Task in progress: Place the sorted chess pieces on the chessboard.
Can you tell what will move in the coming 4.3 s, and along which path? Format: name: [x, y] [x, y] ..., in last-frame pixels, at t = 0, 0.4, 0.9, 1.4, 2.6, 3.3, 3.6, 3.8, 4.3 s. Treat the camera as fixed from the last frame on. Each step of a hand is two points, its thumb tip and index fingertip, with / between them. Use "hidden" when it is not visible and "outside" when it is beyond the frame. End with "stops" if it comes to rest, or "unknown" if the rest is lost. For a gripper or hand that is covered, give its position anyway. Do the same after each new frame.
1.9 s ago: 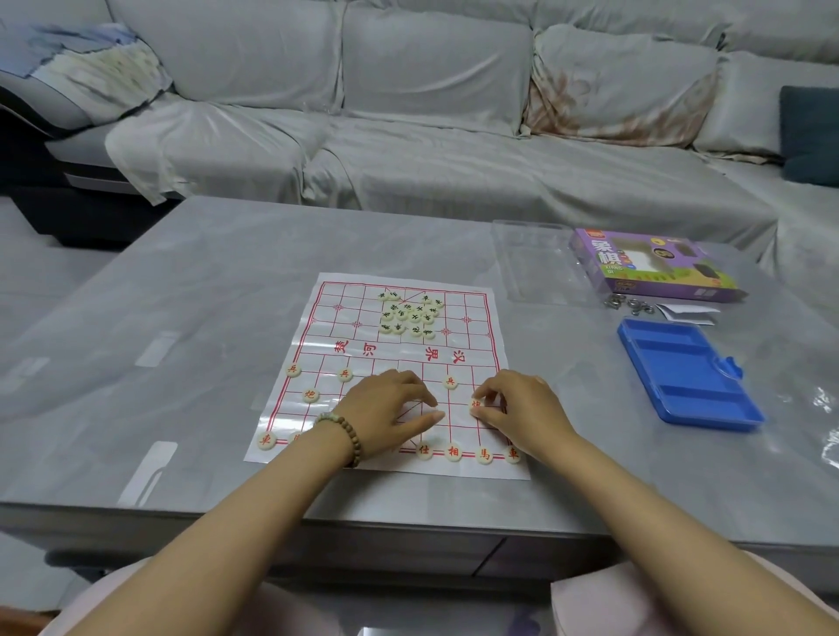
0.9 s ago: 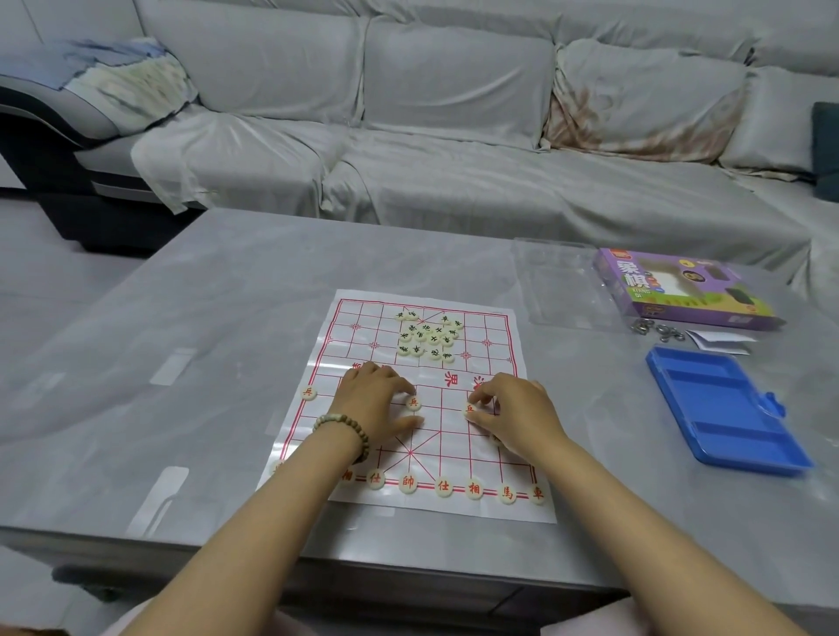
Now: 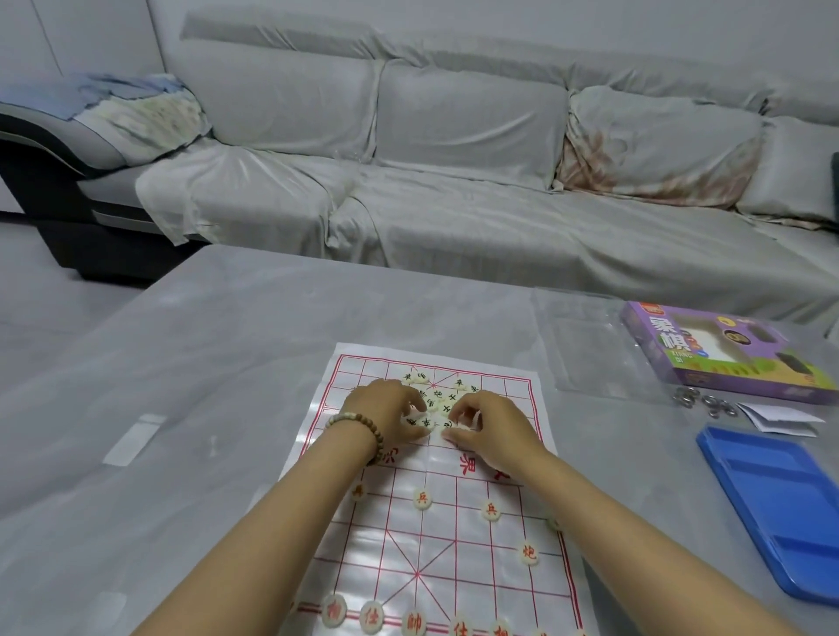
round chess piece with black character: [450, 425] [499, 389] [513, 416] [511, 414] hidden [510, 415] stops
round chess piece with black character: hidden hidden hidden hidden [504, 399] [535, 440] [535, 438] [535, 437] hidden
left hand: [431, 424]/[426, 404] [435, 418]/[434, 402] [434, 421]/[434, 407] [430, 419]/[429, 403] [468, 413]/[460, 398] [478, 441]/[469, 437] [477, 439]/[467, 435] [476, 438]/[467, 435] [487, 440]/[489, 429]
right hand: [440, 428]/[448, 416] [494, 391]/[495, 384] [501, 419]/[510, 402] [505, 416]/[507, 399] [496, 402]/[497, 386] [530, 442]/[529, 421] [533, 441]/[538, 432] [532, 442]/[537, 428] [531, 428]/[540, 417]

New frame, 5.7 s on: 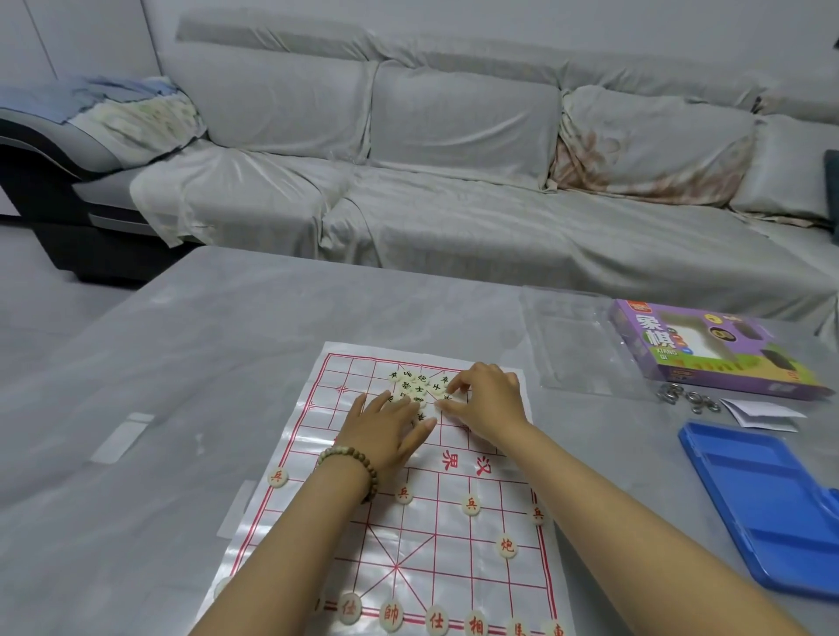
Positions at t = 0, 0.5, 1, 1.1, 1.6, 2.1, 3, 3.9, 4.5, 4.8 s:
round chess piece with black character: [444, 397] [469, 426] stops
round chess piece with black character: hidden hidden hidden hidden [450, 381] [419, 425] stops
left hand: [430, 418]/[423, 400] [428, 429]/[419, 401] [432, 445]/[426, 409] [428, 437]/[419, 400] [413, 408]/[406, 379] [365, 422]/[369, 407] [373, 420]/[359, 432] [369, 411]/[356, 424] [358, 402]/[340, 424] [351, 400]/[335, 423]
right hand: [433, 392]/[445, 382] [456, 425]/[460, 411] [459, 414]/[464, 403] [461, 395]/[463, 386] [441, 379]/[441, 369] [412, 424]/[412, 400] [403, 423]/[413, 403] [411, 388]/[413, 374] [372, 382]/[375, 368] [369, 381]/[372, 372]

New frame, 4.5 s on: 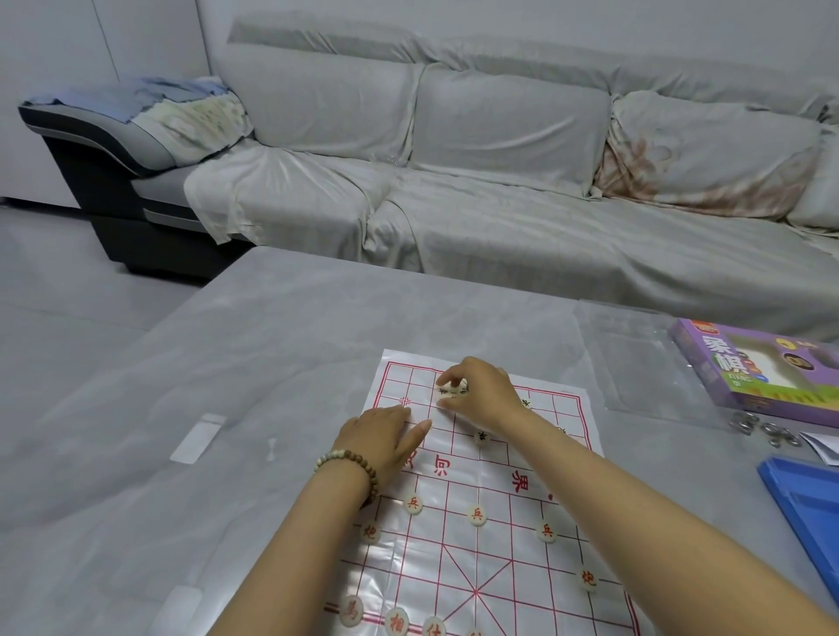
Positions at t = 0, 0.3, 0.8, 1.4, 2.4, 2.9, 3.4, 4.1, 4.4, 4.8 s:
round chess piece with black character: [446, 391] [443, 394] [524, 378] [571, 406] [575, 401] stops
round chess piece with black character: [526, 404] [526, 404] [526, 404] [526, 404] [528, 400] [431, 371] [399, 378] [391, 362] stops
left hand: [427, 416]/[406, 436] [421, 413]/[402, 436] [465, 417]/[451, 399] [504, 415]/[493, 400] [475, 407]/[464, 392] [388, 400]/[380, 400] [374, 401]/[367, 388] [379, 402]/[373, 391] [391, 404]/[383, 395] [427, 410]/[423, 398]
right hand: [436, 395]/[437, 380] [431, 393]/[433, 383] [513, 379]/[515, 372] [566, 409]/[567, 398] [518, 396]/[524, 386] [426, 372]/[423, 359] [391, 377]/[404, 371] [386, 362]/[392, 358] [412, 338]/[416, 332] [495, 380]/[496, 373]

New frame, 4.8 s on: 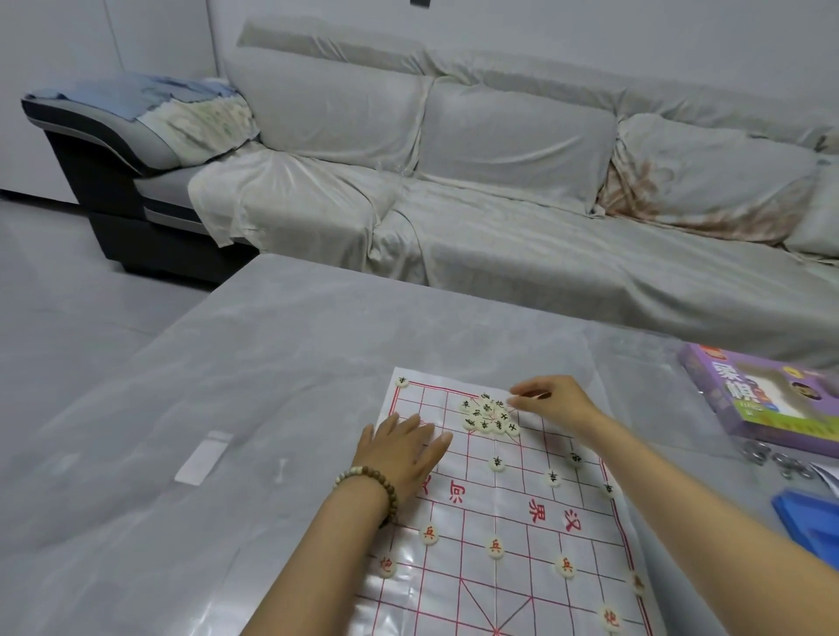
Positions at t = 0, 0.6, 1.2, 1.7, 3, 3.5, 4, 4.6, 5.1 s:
round chess piece with black character: hidden [498, 410] [420, 430] [416, 419] hidden hidden [420, 422] stops
round chess piece with black character: hidden hidden hidden hidden [487, 425] [487, 423] [443, 448] stops
round chess piece with black character: hidden hidden hidden hidden hidden hidden hidden [469, 404] [436, 393]
left hand: [443, 434]/[435, 419] [458, 440]/[456, 428] [401, 425]/[394, 429] [398, 427]/[393, 426] [440, 444]/[426, 416] [437, 444]/[426, 414] [410, 437]/[394, 443] [412, 429]/[397, 441] [389, 418]/[384, 423]
right hand: [508, 402]/[509, 395] [493, 405]/[499, 400] [414, 421]/[411, 418] [411, 417]/[411, 403] [500, 426]/[498, 414] [476, 423]/[484, 412] [433, 447]/[441, 435] [465, 397]/[473, 387] [428, 392]/[434, 388]

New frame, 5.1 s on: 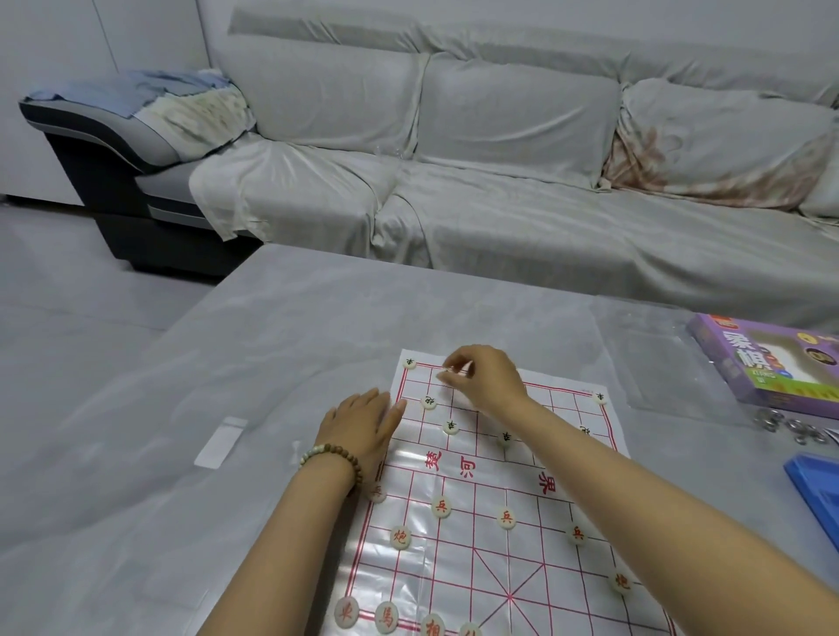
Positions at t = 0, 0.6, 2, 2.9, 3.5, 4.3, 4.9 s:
round chess piece with black character: [444, 372] [392, 419] hidden [404, 408] stops
left hand: [399, 398]/[395, 404] [369, 404]/[364, 411] [406, 393]/[400, 377] [483, 396]/[473, 375] [516, 398]/[505, 381] [478, 387]/[469, 371] [479, 381]/[466, 383]
right hand: [437, 372]/[442, 368] [386, 416]/[402, 392] [476, 374]/[481, 363] [486, 389]/[497, 382] [545, 386]/[525, 382] [505, 383]/[501, 367] [495, 379]/[500, 373]

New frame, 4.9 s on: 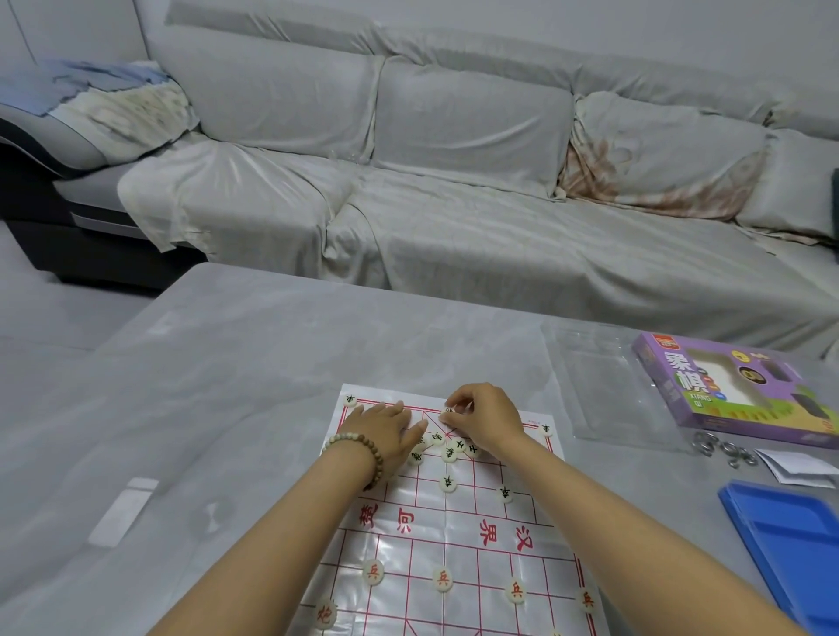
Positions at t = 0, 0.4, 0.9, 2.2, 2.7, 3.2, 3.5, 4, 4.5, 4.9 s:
round chess piece with black character: [472, 450] [472, 450] [483, 430] [476, 416] hidden hidden hidden hidden hidden hidden
round chess piece with black character: [460, 445] [460, 445] [460, 445] [460, 445] [459, 444] [441, 397] [419, 404] stops
left hand: [421, 420]/[411, 417] [421, 425]/[409, 423] [454, 433]/[450, 411] [458, 437]/[446, 423] [454, 448]/[445, 422] [397, 414]/[400, 396] [396, 418]/[400, 398] [400, 417]/[400, 396] [402, 418]/[401, 397] [432, 446]/[408, 431]
right hand: [440, 414]/[446, 407] [455, 414]/[458, 407] [480, 432]/[475, 422] [468, 418]/[470, 408] [457, 447]/[451, 430] [438, 398]/[435, 392] [415, 399]/[412, 391] [417, 407]/[418, 397] [418, 409]/[418, 399] [444, 433]/[456, 426]

